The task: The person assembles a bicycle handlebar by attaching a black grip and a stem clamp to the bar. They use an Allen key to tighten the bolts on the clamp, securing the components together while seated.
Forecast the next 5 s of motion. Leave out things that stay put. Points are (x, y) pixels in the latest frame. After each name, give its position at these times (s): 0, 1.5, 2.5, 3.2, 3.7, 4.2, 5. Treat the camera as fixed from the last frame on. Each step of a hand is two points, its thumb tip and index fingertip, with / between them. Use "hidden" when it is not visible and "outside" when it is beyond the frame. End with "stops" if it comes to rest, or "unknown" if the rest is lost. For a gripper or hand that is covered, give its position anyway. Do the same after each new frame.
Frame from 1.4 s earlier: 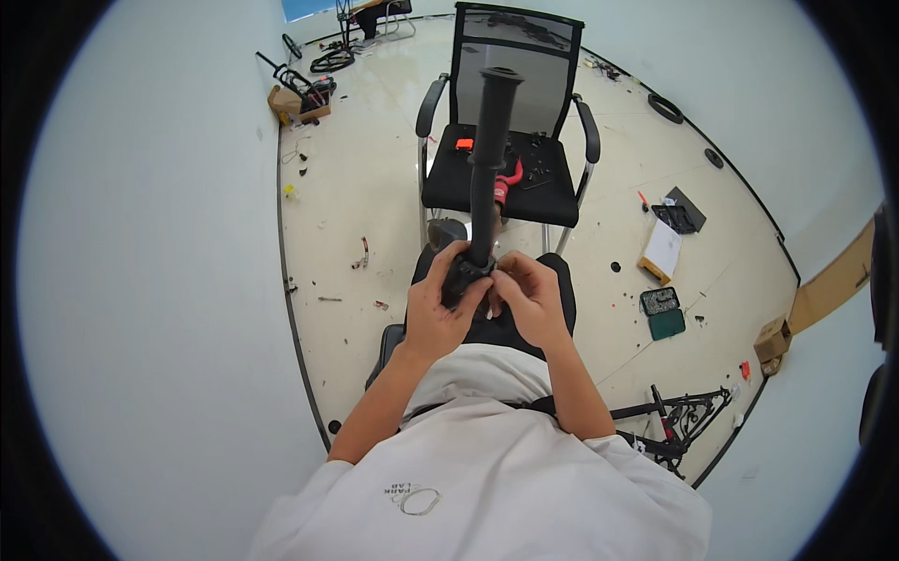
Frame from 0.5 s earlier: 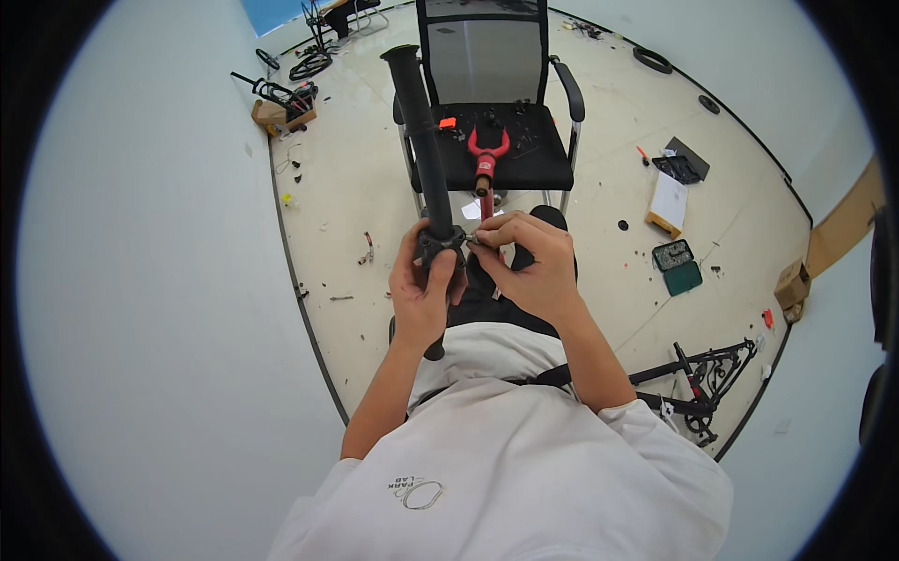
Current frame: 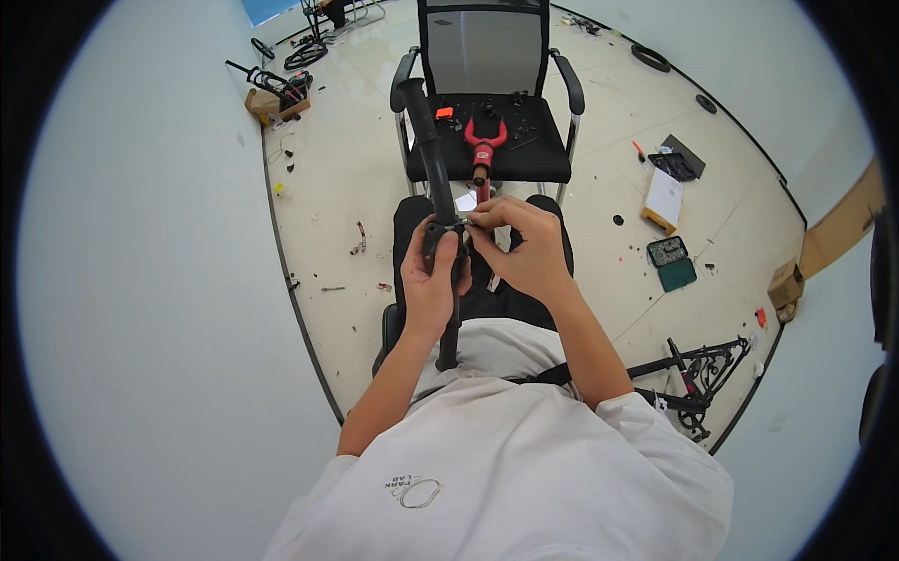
black handlebar with stem clamp: (445, 213) (458, 223) (460, 222) stops
small silver bolt: (465, 220) (476, 235) (481, 236) (477, 234) (477, 236) (482, 231) hidden
left hand: (450, 235)/(448, 218) (468, 243)/(458, 224) (468, 245)/(459, 226) (473, 247)/(466, 227) (470, 247)/(464, 226) stops
right hand: (476, 231)/(481, 222) (485, 247)/(486, 239) (485, 251)/(497, 245) (490, 244)/(489, 232) (490, 253)/(487, 235) (486, 249)/(492, 244) (486, 249)/(487, 238)

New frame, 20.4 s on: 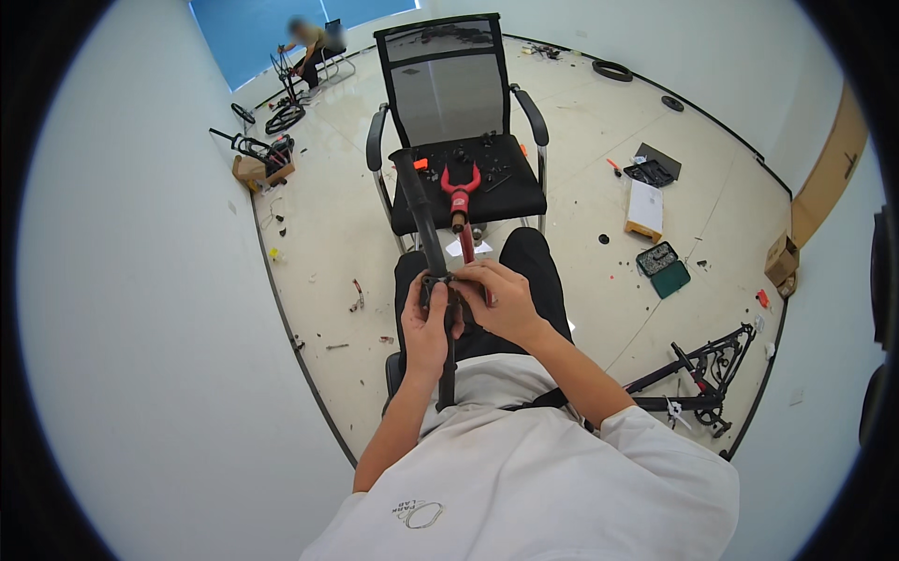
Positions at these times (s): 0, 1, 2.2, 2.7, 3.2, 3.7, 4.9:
black handlebar with stem clamp: (437, 266) (447, 268) (444, 268) (445, 269) (416, 267) (429, 256) (450, 220)
small silver bolt: (449, 278) (460, 280) hidden (457, 281) (428, 273) hidden (469, 218)
left hand: (440, 283)/(441, 270) (450, 286)/(450, 271) (447, 286)/(448, 272) (446, 287)/(449, 271) (422, 281)/(422, 269) (433, 268)/(430, 262) (466, 239)/(441, 219)
right hand: (457, 284)/(459, 273) (466, 291)/(467, 276) (470, 289)/(459, 272) (462, 288)/(467, 278) (441, 281)/(441, 269) (442, 269)/(451, 262) (477, 215)/(469, 204)

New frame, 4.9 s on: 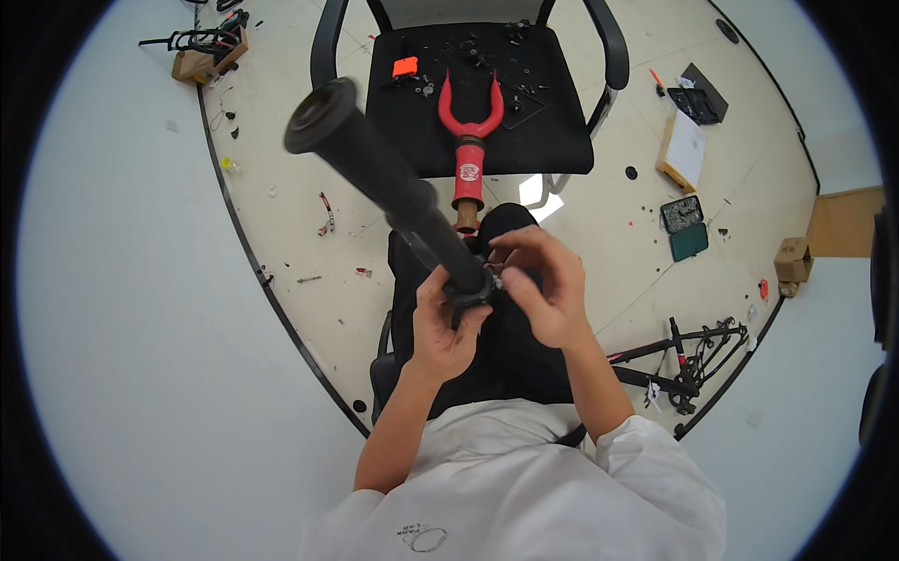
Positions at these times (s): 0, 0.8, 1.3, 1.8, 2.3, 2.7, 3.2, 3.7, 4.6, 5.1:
black handlebar with stem clamp: (461, 265) (483, 369) (466, 354) (455, 381) (462, 371) (487, 401) (509, 398) (462, 401) (468, 414) (465, 412)
small silver bolt: (496, 278) hidden hidden hidden hidden hidden hidden (489, 422) (498, 438) (484, 457)
left hand: (486, 313)/(445, 259) (497, 400)/(470, 354) (476, 387)/(462, 349) (469, 413)/(448, 372) (473, 404)/(455, 358) (494, 441)/(469, 407) (508, 431)/(492, 391) (468, 430)/(451, 391) (477, 443)/(455, 402) (469, 440)/(452, 401)
right hand: (511, 275)/(498, 243) (506, 384)/(525, 387) (481, 380)/(495, 376) (474, 389)/(496, 388) (491, 385)/(514, 378) (510, 406)/(514, 398) (531, 392)/(543, 399) (486, 433)/(503, 427) (502, 439)/(511, 438) (494, 457)/(500, 460)

